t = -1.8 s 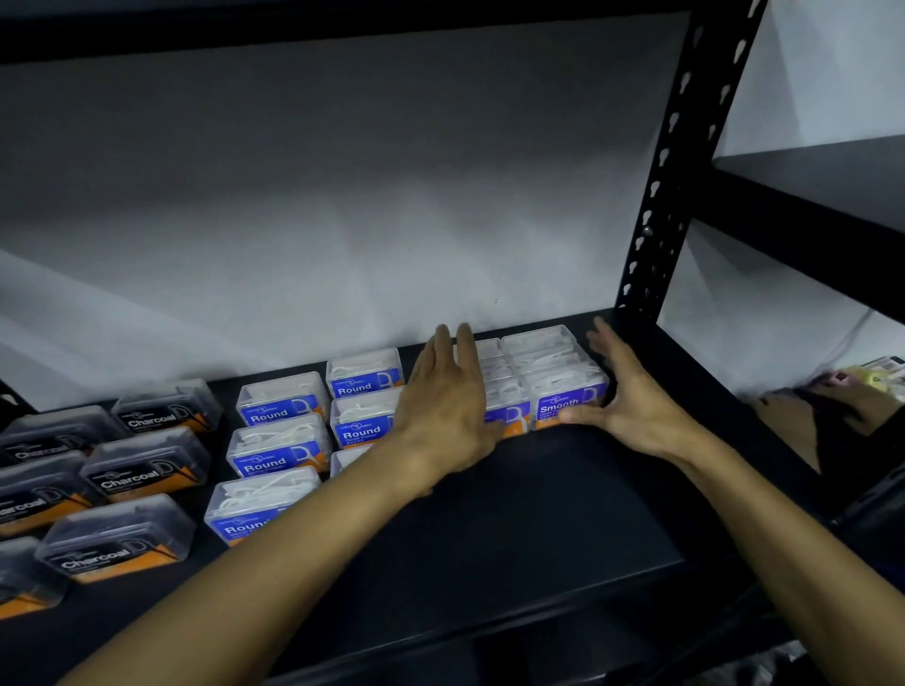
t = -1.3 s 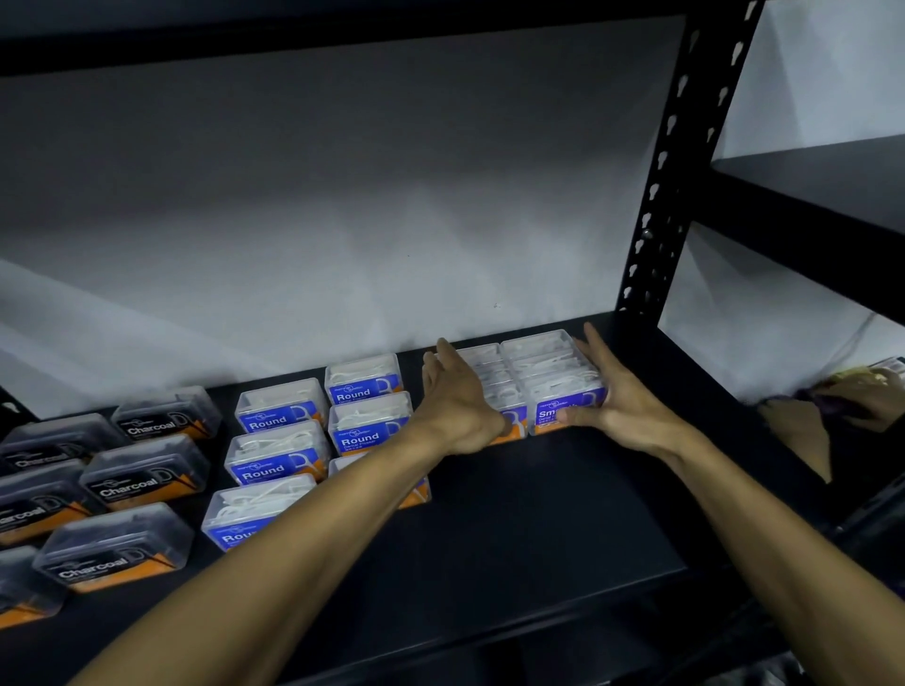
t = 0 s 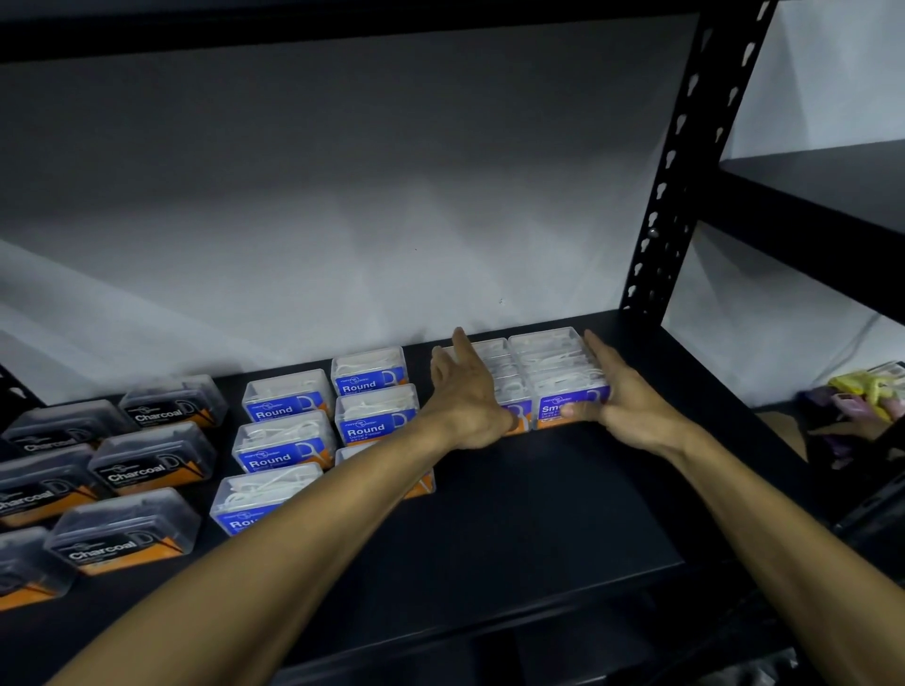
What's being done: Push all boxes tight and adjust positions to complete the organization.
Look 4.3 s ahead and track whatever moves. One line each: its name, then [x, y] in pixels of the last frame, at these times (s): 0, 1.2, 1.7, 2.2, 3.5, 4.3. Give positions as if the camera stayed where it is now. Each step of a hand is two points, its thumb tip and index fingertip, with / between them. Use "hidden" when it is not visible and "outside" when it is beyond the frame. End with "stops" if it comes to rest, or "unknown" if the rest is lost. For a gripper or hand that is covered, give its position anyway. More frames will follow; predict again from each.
blue Round floss pick box: [288, 397] [288, 397] [288, 397] [288, 397] [261, 393] [183, 401]
blue Round floss pick box: [369, 372] [369, 372] [369, 372] [369, 372] [339, 381] [310, 378]
left hand: [515, 424]/[456, 329] [517, 423]/[457, 329] [524, 412]/[468, 311] [326, 347]/[319, 326] [300, 388]/[311, 371] [286, 436]/[297, 396]
right hand: [559, 413]/[583, 334] [560, 414]/[580, 333] [563, 401]/[603, 303] [450, 364]/[436, 343] [355, 379]/[341, 355] [371, 412]/[361, 377]

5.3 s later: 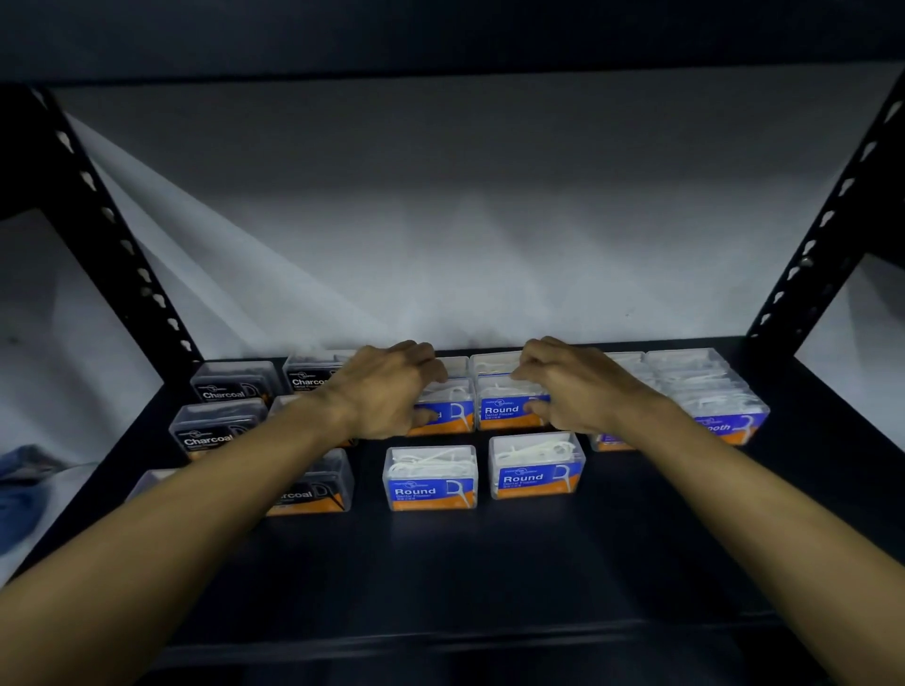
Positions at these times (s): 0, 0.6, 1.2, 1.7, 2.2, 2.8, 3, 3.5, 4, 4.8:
blue Round floss pick box: [440, 407] [441, 404] [446, 401] [446, 401] [446, 401] [446, 401] [446, 401] [446, 401] [455, 391] [456, 392]
blue Round floss pick box: [431, 478] [431, 478] [431, 478] [436, 469] [448, 442] [452, 430] stops
blue Round floss pick box: [536, 465] [536, 465] [536, 465] [528, 456] [514, 433] [512, 426] [511, 427] [514, 426] [507, 425] [504, 426]
left hand: [441, 410]/[448, 370] [442, 407]/[448, 365] [461, 423]/[450, 399] [430, 481]/[444, 432] [433, 455]/[431, 416] [424, 456]/[421, 424] [427, 453]/[424, 421] [457, 450]/[434, 338] [457, 444]/[433, 351] [453, 450]/[439, 354]
right hand: [520, 402]/[507, 368] [520, 400]/[505, 364] [517, 405]/[515, 377] [530, 468]/[515, 399] [530, 453]/[526, 406] [524, 443]/[528, 404] [524, 442]/[527, 402] [508, 446]/[509, 362] [499, 438]/[504, 350] [496, 439]/[503, 353]

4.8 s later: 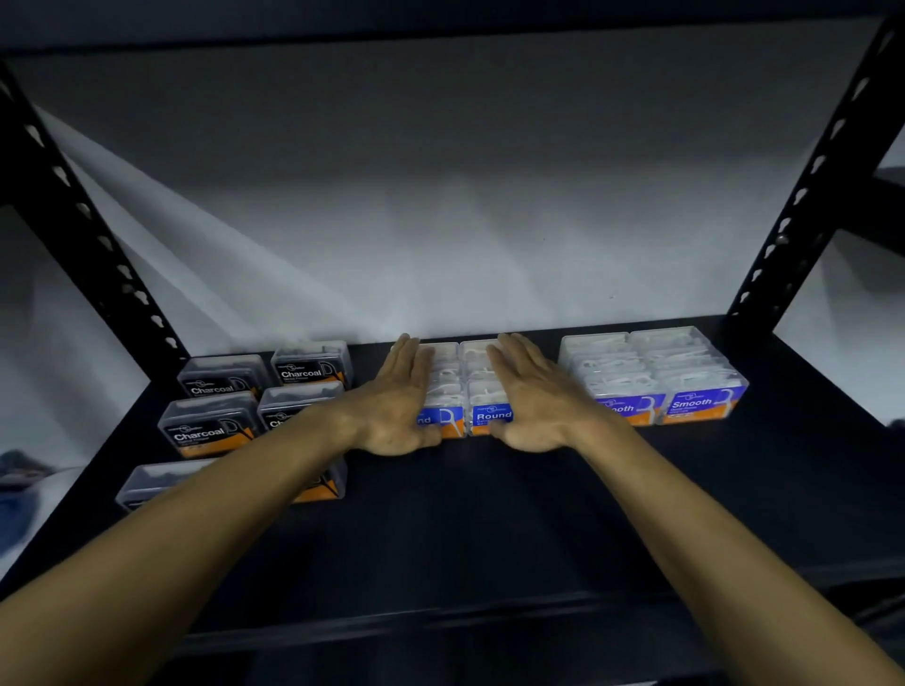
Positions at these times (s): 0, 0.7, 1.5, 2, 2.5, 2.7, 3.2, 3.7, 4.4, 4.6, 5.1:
left hand: [444, 434]/[428, 341] [444, 435]/[432, 339] [411, 319]/[395, 345] [409, 323]/[402, 346] [449, 364]/[415, 305] [437, 431]/[438, 336] [448, 427]/[431, 342] [451, 424]/[432, 342] [454, 425]/[432, 340] [441, 428]/[435, 333] [430, 417]/[427, 338]
right hand: [486, 422]/[491, 338] [484, 426]/[491, 336] [513, 328]/[528, 332] [517, 323]/[522, 336] [501, 342]/[511, 308] [486, 410]/[484, 339] [489, 421]/[480, 344] [489, 420]/[480, 343] [492, 422]/[482, 343] [524, 400]/[498, 317] [522, 366]/[502, 338]

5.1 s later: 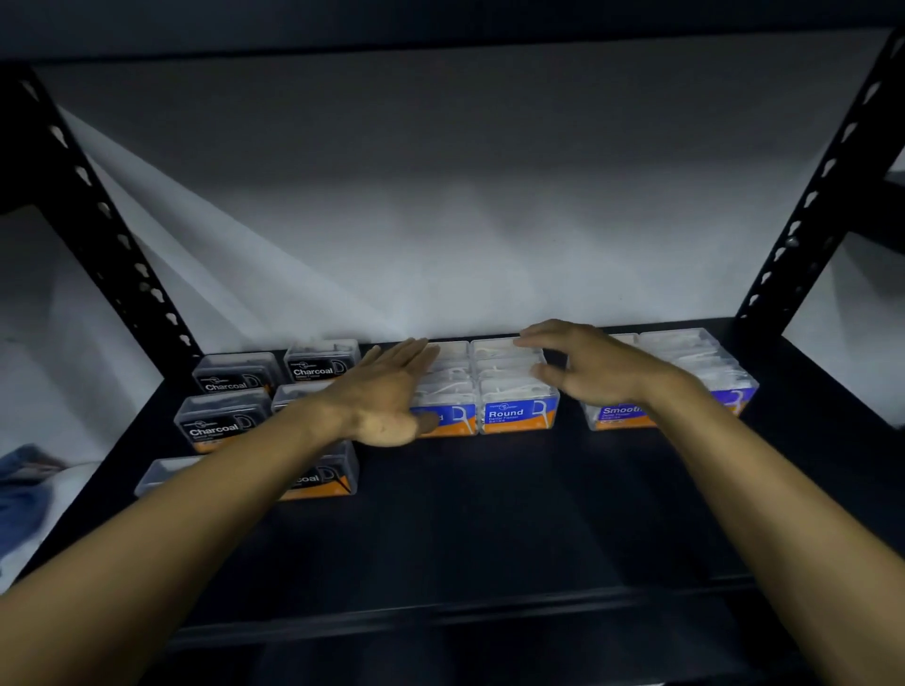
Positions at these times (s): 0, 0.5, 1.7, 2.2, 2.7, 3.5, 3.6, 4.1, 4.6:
black Charcoal floss pick box: [238, 375] [238, 375] [238, 375] [238, 375] [238, 375] [238, 372] [238, 372] [225, 374] [176, 375]
black Charcoal floss pick box: [322, 362] [322, 362] [322, 362] [322, 362] [322, 362] [298, 365] [297, 366] [279, 369] [251, 366]
left hand: [441, 415]/[438, 338] [438, 432]/[440, 322] [439, 434]/[446, 334] [456, 412]/[444, 315] [247, 331]/[229, 313] [250, 369]/[265, 351] [254, 369]/[267, 351] [262, 368]/[270, 349] [244, 345]/[244, 321]
right hand: [533, 366]/[512, 338] [515, 433]/[488, 320] [516, 433]/[487, 331] [501, 435]/[478, 313] [361, 360]/[355, 319] [322, 362]/[317, 339] [323, 362]/[318, 339] [319, 362]/[312, 340] [308, 351]/[301, 319]

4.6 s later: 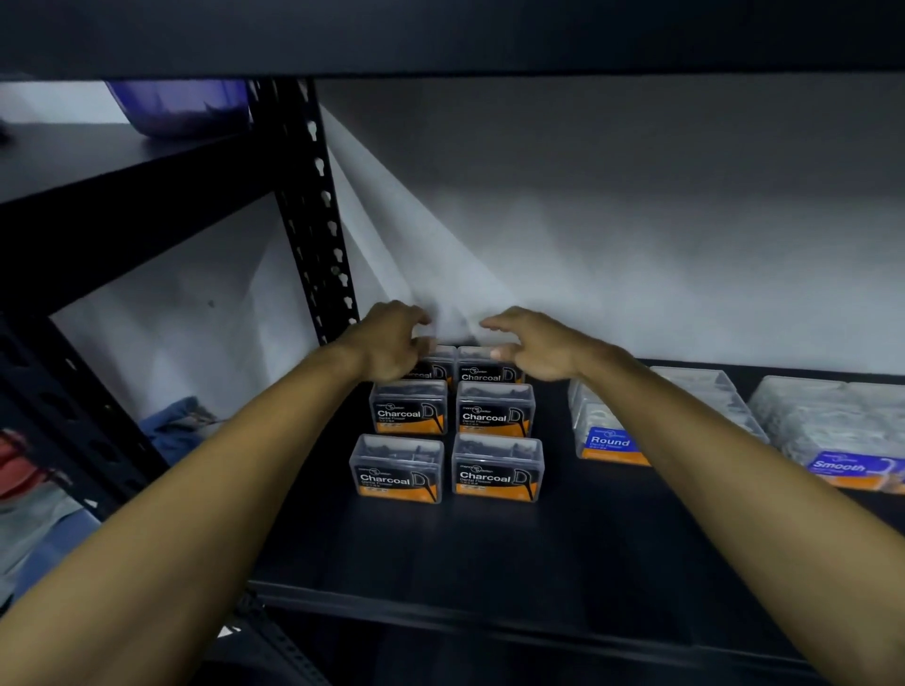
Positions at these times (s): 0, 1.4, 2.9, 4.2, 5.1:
black Charcoal floss pick box: [409, 407] [428, 391] [422, 382] stops
black Charcoal floss pick box: [495, 409] [483, 394] [485, 383] stops
black Charcoal floss pick box: [397, 468] [397, 468] [398, 474] [422, 413] [425, 411]
black Charcoal floss pick box: [498, 468] [498, 468] [497, 469] [480, 416] [478, 412]
left hand: [435, 338]/[429, 314] [425, 390]/[422, 360] [445, 464]/[429, 417] [401, 433]/[407, 388] [406, 430]/[410, 388]
right hand: [491, 351]/[480, 319] [489, 391]/[488, 365] [491, 455]/[485, 410] [502, 445]/[494, 396] [498, 442]/[494, 393]

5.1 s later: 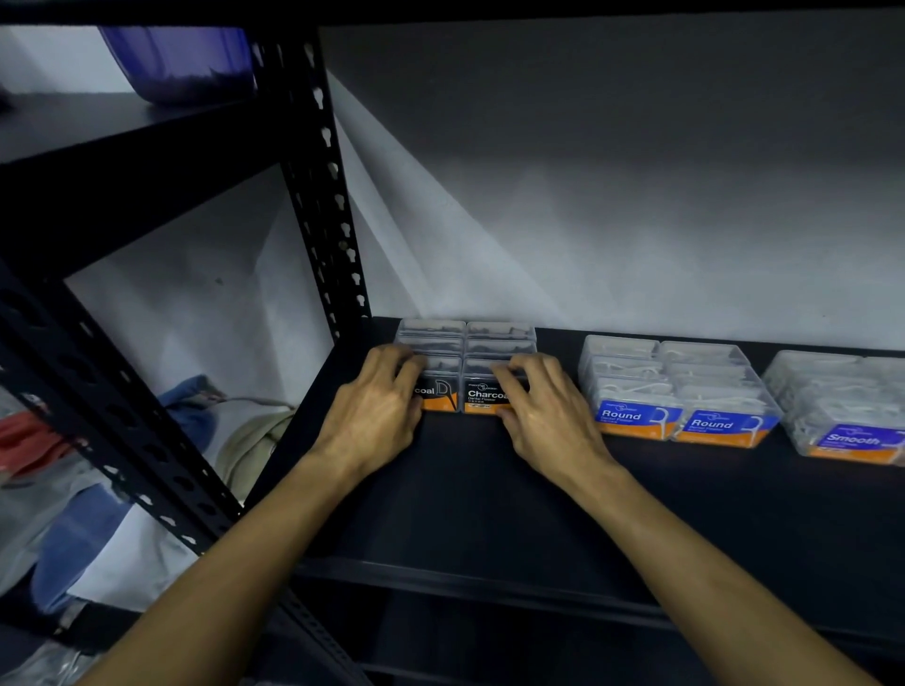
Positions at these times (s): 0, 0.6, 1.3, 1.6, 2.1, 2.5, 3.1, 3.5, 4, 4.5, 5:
black Charcoal floss pick box: [431, 328] [431, 328] [447, 325] [449, 326] [450, 329] [448, 329] [450, 328] [451, 327] [452, 328] [452, 328] [437, 328]
black Charcoal floss pick box: [501, 331] [501, 331] [483, 327] [483, 328] [484, 330] [482, 331] [484, 331] [483, 330] [484, 330] [484, 330] [503, 333]
black Charcoal floss pick box: [499, 348] [499, 348] [484, 344] [484, 344] [482, 348] [481, 348] [483, 347] [484, 347] [484, 347] [485, 348] [499, 350]
left hand: [417, 403]/[420, 362] [423, 408]/[417, 345] [433, 408]/[434, 313] [432, 408]/[434, 315] [430, 408]/[434, 314] [433, 407]/[434, 316] [437, 407]/[437, 313] [441, 404]/[440, 313] [450, 404]/[439, 317] [449, 405]/[442, 314] [401, 326]/[425, 332]
right hand: [508, 416]/[504, 367] [502, 418]/[504, 363] [498, 401]/[492, 317] [491, 403]/[494, 318] [490, 405]/[494, 323] [486, 405]/[494, 324] [489, 408]/[494, 318] [486, 407]/[491, 320] [486, 405]/[492, 322] [486, 409]/[494, 318] [514, 350]/[543, 336]

